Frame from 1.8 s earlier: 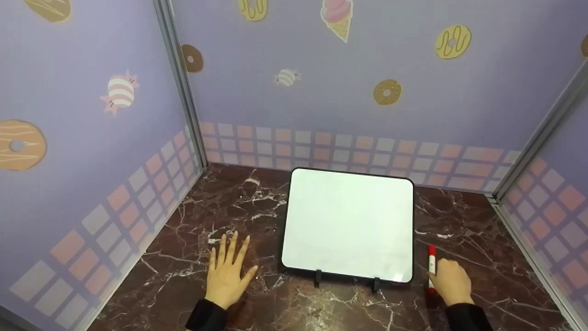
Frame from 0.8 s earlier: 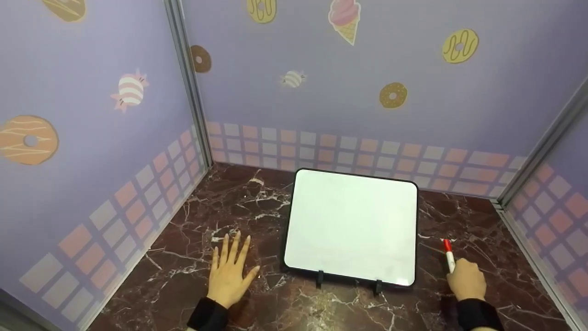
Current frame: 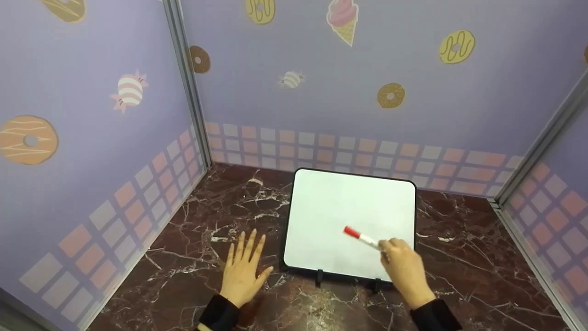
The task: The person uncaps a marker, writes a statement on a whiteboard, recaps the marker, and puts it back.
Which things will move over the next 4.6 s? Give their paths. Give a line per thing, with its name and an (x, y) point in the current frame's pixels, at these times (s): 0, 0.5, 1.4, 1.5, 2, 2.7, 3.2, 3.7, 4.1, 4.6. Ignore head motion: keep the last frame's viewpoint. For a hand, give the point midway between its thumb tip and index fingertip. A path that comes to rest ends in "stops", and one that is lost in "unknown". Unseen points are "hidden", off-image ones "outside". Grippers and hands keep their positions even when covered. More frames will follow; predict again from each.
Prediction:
white marker with red end: (371, 243) (339, 269) (349, 261) (350, 259) (353, 260) (352, 259) (341, 264) (342, 251) (347, 251) (338, 220)
red marker cap: (352, 233) (317, 269) (297, 262) (284, 251) (254, 248) (253, 251) (252, 253) (252, 253) (252, 253) hidden
left hand: (266, 247) (312, 263) (296, 259) (284, 251) (251, 246) (268, 231) (336, 264) (330, 257) (333, 255) (281, 213)
right hand: (379, 246) (348, 264) (358, 255) (360, 254) (363, 255) (361, 253) (349, 256) (352, 237) (340, 243) (327, 212)

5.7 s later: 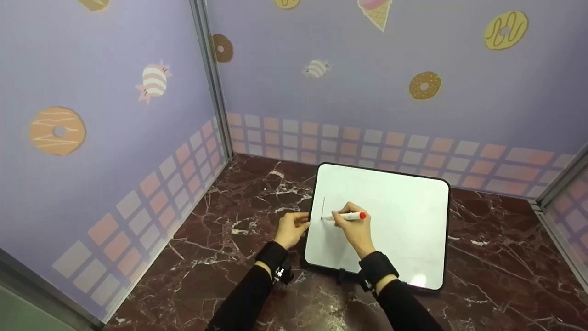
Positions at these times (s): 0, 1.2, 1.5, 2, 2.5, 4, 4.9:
white marker with red end: (345, 216) (355, 206) (355, 214) (358, 220) (361, 219) (368, 210) (378, 215)
right hand: (332, 211) (342, 198) (342, 207) (344, 214) (348, 211) (354, 202) (364, 206)

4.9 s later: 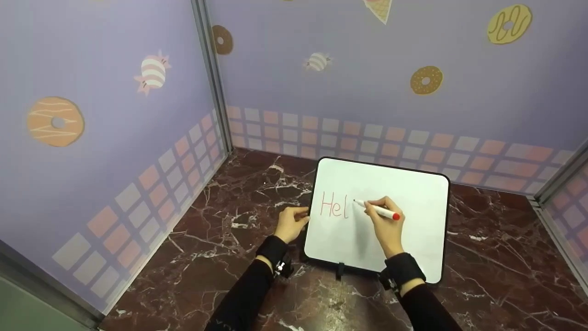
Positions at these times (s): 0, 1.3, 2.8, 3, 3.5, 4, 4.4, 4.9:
white marker with red end: (378, 210) (387, 218) (405, 221) (404, 220) (407, 226) (410, 227) (415, 221) (419, 222)
right hand: (364, 201) (374, 209) (393, 213) (392, 212) (394, 217) (397, 218) (402, 213) (407, 213)

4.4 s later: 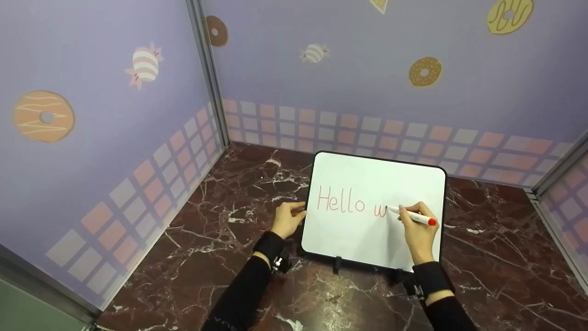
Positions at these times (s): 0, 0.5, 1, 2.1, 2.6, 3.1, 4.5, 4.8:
white marker with red end: (412, 215) (416, 216) (417, 221) (426, 218) (431, 217) (437, 211) (447, 223) (449, 229)
right hand: (399, 207) (404, 207) (405, 212) (413, 209) (417, 207) (424, 200) (433, 213) (435, 218)

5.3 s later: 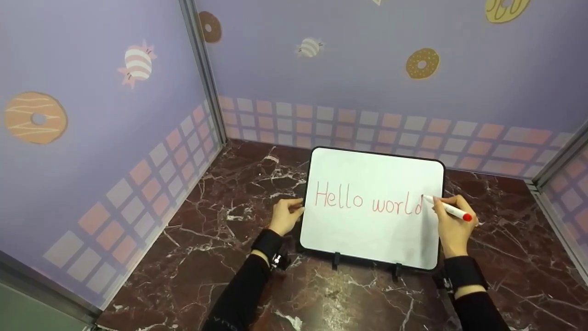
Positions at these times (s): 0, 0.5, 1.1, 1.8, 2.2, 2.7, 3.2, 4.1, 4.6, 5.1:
white marker with red end: (447, 208) (451, 225) (459, 212) (461, 221) (457, 222) (467, 220) (459, 222) (410, 229) (397, 234) (395, 234)
red marker cap: hidden hidden hidden hidden hidden hidden (269, 229) (339, 220) (353, 229) (357, 231)
left hand: (300, 200) (301, 201) (300, 201) (301, 200) (300, 201) (295, 197) (268, 227) (336, 218) (350, 227) (356, 229)
right hand: (434, 197) (437, 214) (444, 200) (446, 211) (444, 212) (452, 208) (445, 209) (399, 218) (381, 225) (374, 226)

